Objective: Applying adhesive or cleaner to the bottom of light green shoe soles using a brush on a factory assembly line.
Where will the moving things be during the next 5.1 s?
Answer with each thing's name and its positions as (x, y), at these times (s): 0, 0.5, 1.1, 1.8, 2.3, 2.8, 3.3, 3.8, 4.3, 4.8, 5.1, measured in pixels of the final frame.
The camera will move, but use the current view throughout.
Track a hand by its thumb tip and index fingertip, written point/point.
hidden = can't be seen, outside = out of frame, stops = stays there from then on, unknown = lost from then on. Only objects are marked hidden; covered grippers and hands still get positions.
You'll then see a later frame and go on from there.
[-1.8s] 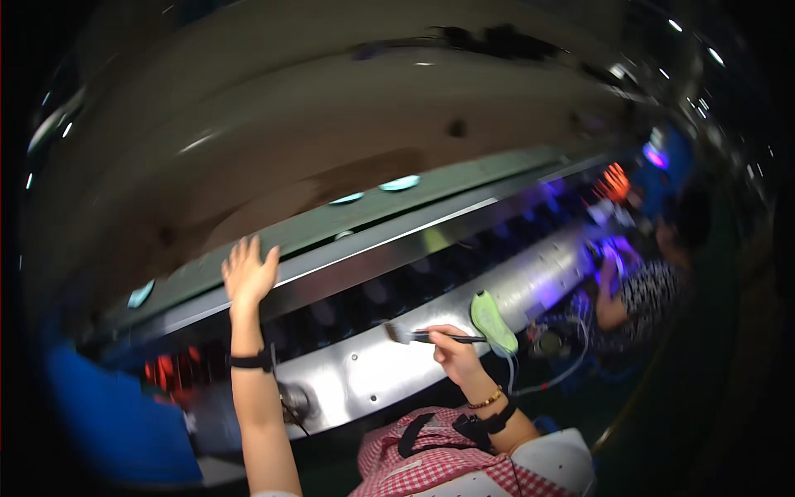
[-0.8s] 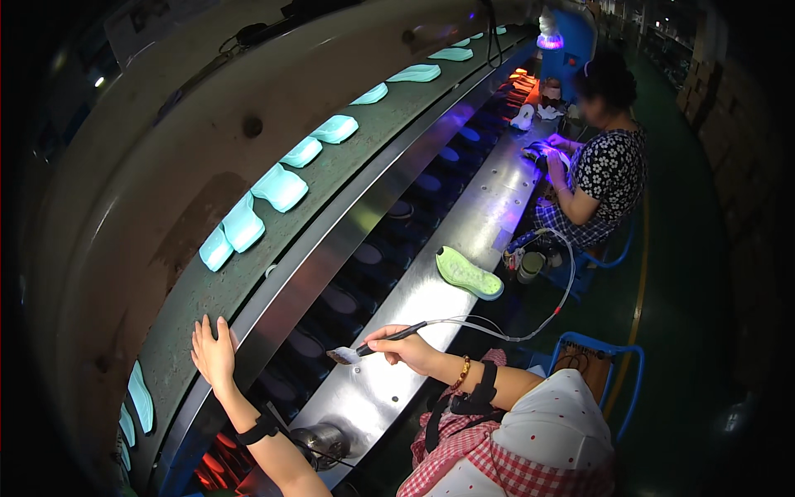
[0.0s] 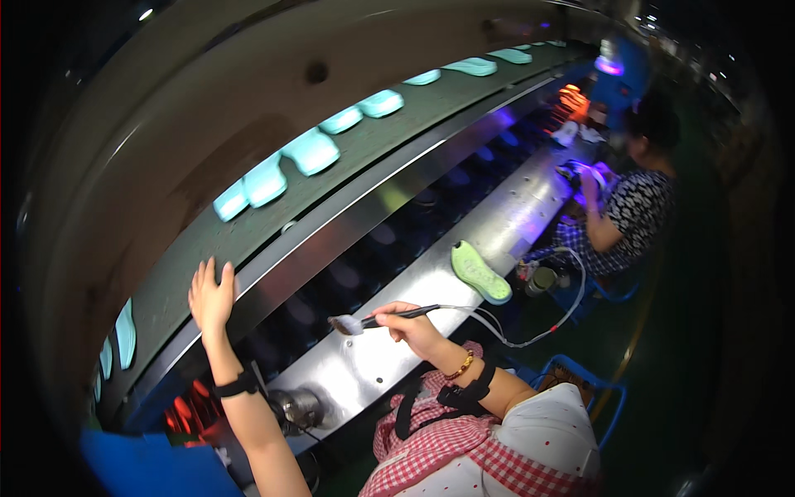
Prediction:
black-handled glue brush with tube: (376, 321) (421, 280) (435, 275) (364, 305) (409, 352) (409, 315) (439, 338) (424, 319) (420, 318) (460, 321) (462, 314)
mint green shoe sole: (231, 200) (231, 240) (235, 296) (367, 354) (346, 357) (367, 344) (316, 360) (305, 353) (317, 312) (392, 309) (393, 326)
left hand: (228, 269)/(209, 261) (243, 252)/(217, 229) (242, 317)/(230, 318) (312, 369)/(349, 318) (302, 373)/(324, 330) (307, 358)/(339, 308) (271, 402)/(294, 323) (261, 401)/(287, 318) (321, 366)/(330, 312) (371, 335)/(387, 313) (367, 344)/(382, 319)
right hand: (381, 318)/(374, 315) (427, 277)/(418, 273) (443, 276)/(432, 266) (365, 308)/(354, 302) (409, 359)/(397, 356) (407, 332)/(391, 326) (444, 354)/(428, 352) (428, 332)/(413, 326) (426, 325)/(409, 320) (473, 332)/(453, 336) (471, 320)/(459, 325)

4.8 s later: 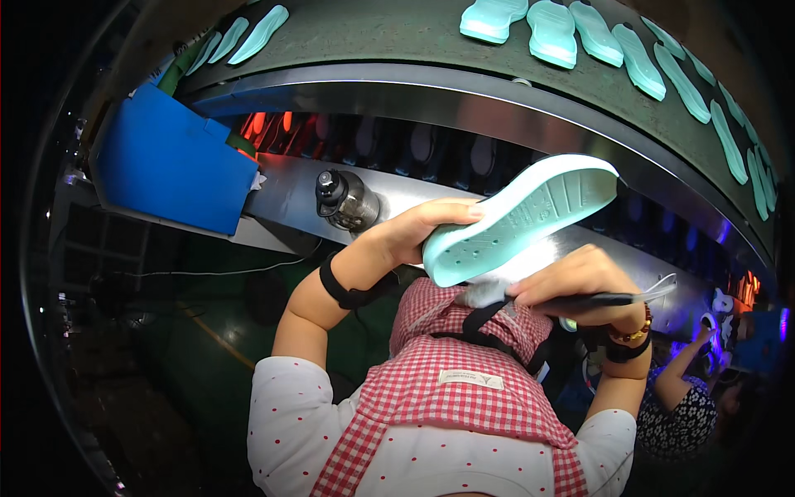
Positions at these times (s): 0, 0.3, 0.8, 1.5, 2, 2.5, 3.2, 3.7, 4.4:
black-handled glue brush with tube: (547, 298) (553, 296) (552, 275) (509, 296) (523, 297) (521, 290) (534, 265) (543, 268) (543, 300)
mint green shoe sole: (519, 220) (503, 233) (480, 214) (441, 210) (432, 198) (412, 182) (452, 166) (474, 147) (527, 259)
left hand: (478, 217)/(506, 220) (467, 218)/(497, 218) (419, 197)/(460, 196) (375, 175)/(449, 161) (350, 173)/(440, 135) (323, 163)/(422, 129) (405, 187)/(467, 166) (414, 176)/(463, 155) (500, 239)/(520, 231)
right hand: (541, 320)/(528, 302) (552, 310)/(542, 300) (545, 288)/(539, 274) (499, 296)/(491, 283) (504, 307)/(497, 291) (512, 304)/(504, 287) (530, 278)/(525, 259) (533, 278)/(527, 258) (549, 310)/(530, 299)

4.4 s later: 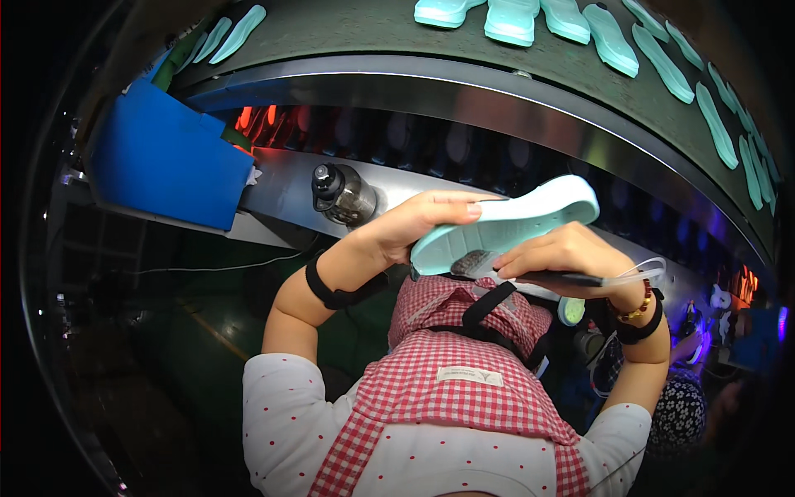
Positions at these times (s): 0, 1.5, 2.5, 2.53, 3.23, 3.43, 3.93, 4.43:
black-handled glue brush with tube: (528, 273) (579, 241) (552, 248) (553, 248) (541, 245) (520, 216) (499, 259) (526, 285)
mint green shoe sole: (507, 229) (405, 124) (258, 23) stops
mint green shoe sole: (447, 11) (447, 11) (414, 13) (411, 16) (429, 217) (467, 225) (472, 221) (490, 230)
left hand: (482, 213)/(504, 208) (350, 131)/(402, 123) (431, 49)/(416, 38) (424, 50)/(408, 41) (382, 190)/(446, 185) (402, 189)/(480, 190) (423, 190)/(475, 185) (429, 179)/(504, 182)
right hand: (535, 284)/(514, 273) (597, 253)/(589, 233) (555, 255)/(557, 237) (557, 256)/(558, 239) (546, 251)/(544, 234) (521, 218)/(517, 203) (492, 262)/(489, 247) (513, 282)/(509, 266)

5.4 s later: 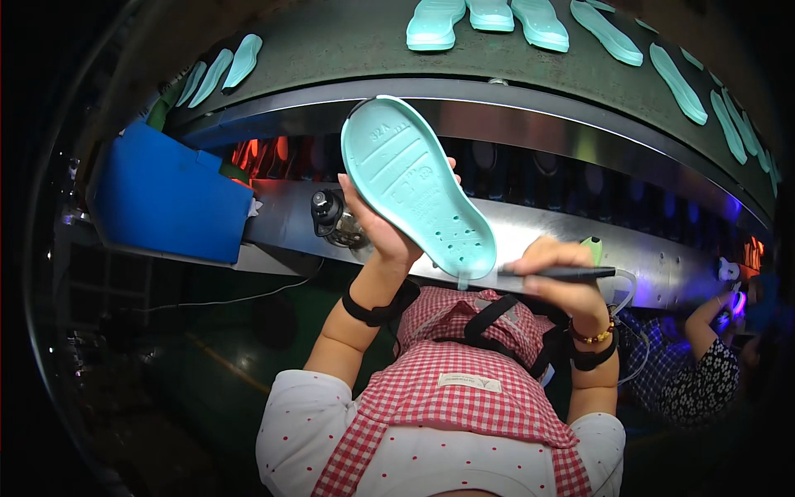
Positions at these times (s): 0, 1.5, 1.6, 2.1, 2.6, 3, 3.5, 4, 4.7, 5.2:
black-handled glue brush with tube: (537, 275) (540, 302) (547, 281) (541, 296) (555, 318) (521, 237) (527, 253) (518, 300) (509, 270) (500, 240)
mint green shoe sole: hidden (496, 248) (489, 240) (466, 227) (424, 219) (454, 248) (443, 238) (413, 200) (371, 158) (416, 111)
right hand: (522, 289)/(516, 271) (532, 315)/(518, 305) (539, 296)/(531, 282) (532, 308)/(523, 297) (559, 334)/(558, 313) (509, 241)/(505, 226) (517, 262)/(509, 243) (507, 311)/(498, 297) (505, 284)/(498, 266) (498, 248)/(493, 232)

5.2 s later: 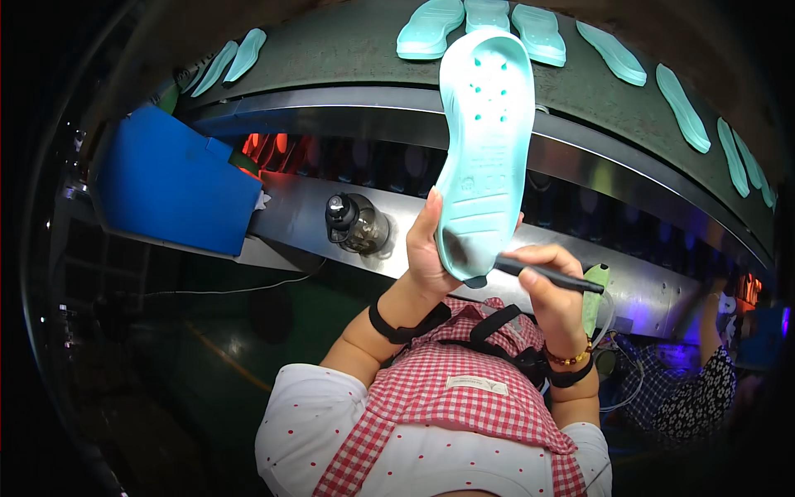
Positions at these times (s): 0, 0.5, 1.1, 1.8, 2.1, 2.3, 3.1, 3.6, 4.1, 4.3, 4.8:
black-handled glue brush with tube: (525, 270) (533, 274) (557, 287) (573, 293) (559, 260) (588, 223) (577, 274) (576, 276) (583, 284) (589, 290) (599, 297)
mint green shoe sole: (484, 155) (501, 146) (528, 228) (503, 243) (518, 240) (509, 244) hidden hidden hidden (254, 50) (254, 50)
mint green shoe sole: (429, 30) (429, 30) (429, 30) (429, 30) (429, 30) (429, 30) (429, 30) (579, 52) (661, 88) (681, 100) (711, 133)
left hand: (421, 186)/(488, 168) (441, 175)/(480, 157) (493, 213)/(514, 218) (476, 238)/(495, 236) (479, 238)/(507, 240) (475, 243)/(504, 245) (340, 35)/(344, 34) (466, 60)/(455, 38) (563, 75)/(557, 52) (611, 91)/(608, 74) (565, 104)/(555, 91)
right hand: (523, 278)/(519, 261) (526, 287)/(522, 269) (555, 297)/(543, 288) (567, 304)/(559, 290) (557, 263)/(551, 250) (585, 221)/(585, 207) (585, 278)/(581, 265) (579, 280)/(576, 269) (587, 286)/(583, 276) (590, 292)/(587, 281) (591, 302)/(596, 287)

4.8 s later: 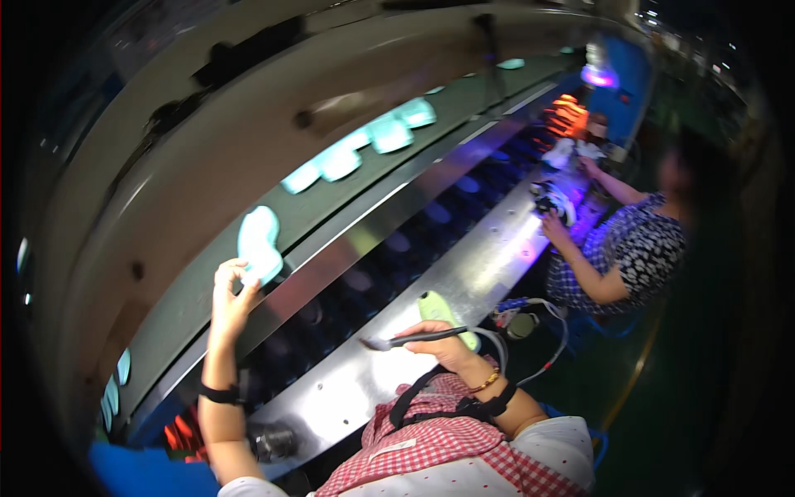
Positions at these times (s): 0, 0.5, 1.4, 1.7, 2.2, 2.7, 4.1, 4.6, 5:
black-handled glue brush with tube: (411, 339) (389, 389) (348, 436) (315, 406) (351, 454) (350, 443) (383, 447) (381, 432) (346, 416)
mint green shoe sole: (258, 246) (268, 446) (280, 448) (295, 463) (262, 469) (235, 487) (316, 462) (288, 471) (297, 473)
left hand: (255, 282)/(246, 278) (268, 432)/(303, 398) (262, 425)/(284, 393) (271, 422)/(307, 394) (244, 437)/(267, 397) (223, 458)/(237, 408) (304, 440)/(332, 419) (275, 445)/(301, 421) (261, 423)/(297, 388)
right hand: (408, 349)/(402, 337) (401, 393)/(388, 382) (350, 445)/(338, 440) (313, 415)/(302, 407) (353, 462)/(336, 459) (357, 451)/(342, 448) (392, 450)/(371, 457) (385, 439)/(368, 439) (341, 426)/(332, 416)

